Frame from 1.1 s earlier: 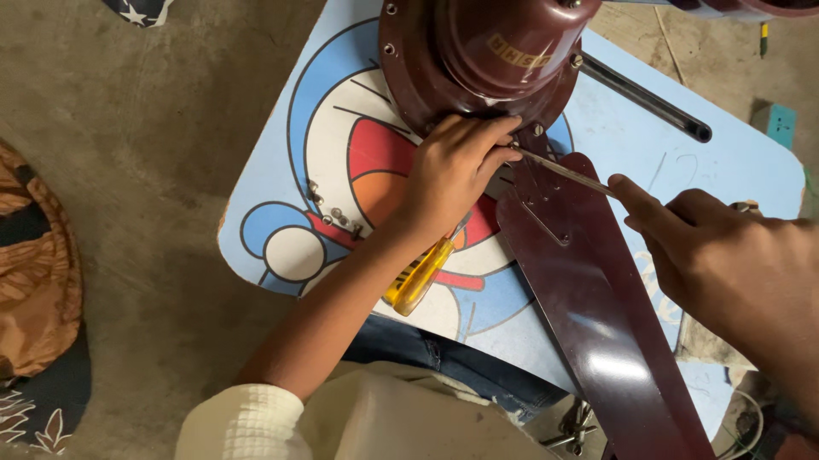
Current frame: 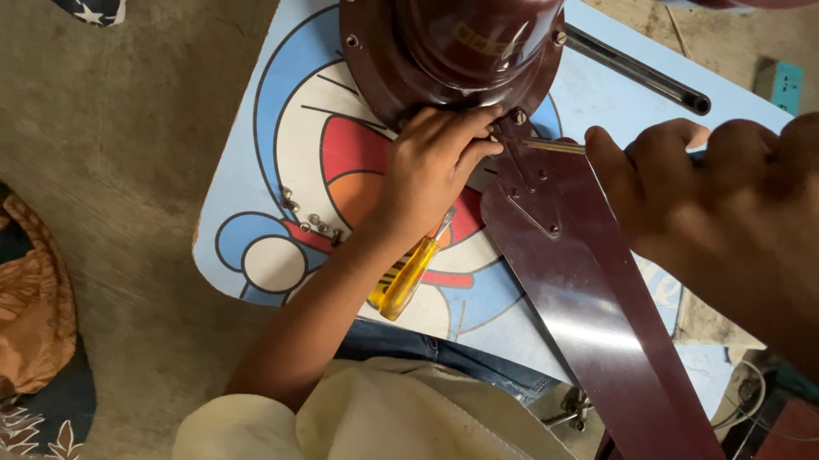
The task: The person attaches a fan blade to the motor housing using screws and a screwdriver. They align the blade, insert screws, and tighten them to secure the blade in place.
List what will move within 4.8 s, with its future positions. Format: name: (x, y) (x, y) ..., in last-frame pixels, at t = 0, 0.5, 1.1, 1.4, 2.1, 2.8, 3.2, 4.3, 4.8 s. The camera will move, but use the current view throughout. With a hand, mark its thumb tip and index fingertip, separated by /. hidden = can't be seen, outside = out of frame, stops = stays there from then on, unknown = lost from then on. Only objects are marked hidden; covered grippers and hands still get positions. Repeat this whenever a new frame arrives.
long screwdriver with blue handle: (578, 149) (558, 145) (560, 142) (539, 144) (556, 140) (573, 146) (570, 158) (568, 154) (561, 155)
right hand: (642, 172)/(654, 136) (630, 168)/(663, 126) (620, 134)/(631, 133) (602, 182)/(626, 171) (639, 140)/(661, 133) (604, 166)/(608, 133) (604, 168)/(612, 169) (601, 164)/(587, 148) (606, 181)/(614, 158)

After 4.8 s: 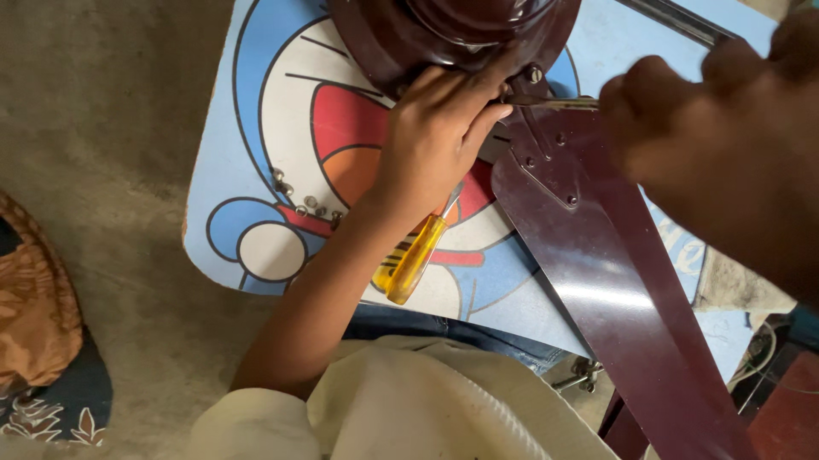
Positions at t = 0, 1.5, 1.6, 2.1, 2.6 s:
long screwdriver with blue handle: (589, 103) (585, 113) (624, 115) (612, 118) (575, 104)
left hand: (510, 108)/(512, 46) (506, 117)/(511, 52) (506, 118)/(509, 50) (497, 109)/(514, 59) (492, 111)/(510, 65)
right hand: (641, 133)/(654, 105) (611, 123)/(644, 146) (646, 123)/(661, 137) (645, 137)/(620, 104) (623, 122)/(592, 80)

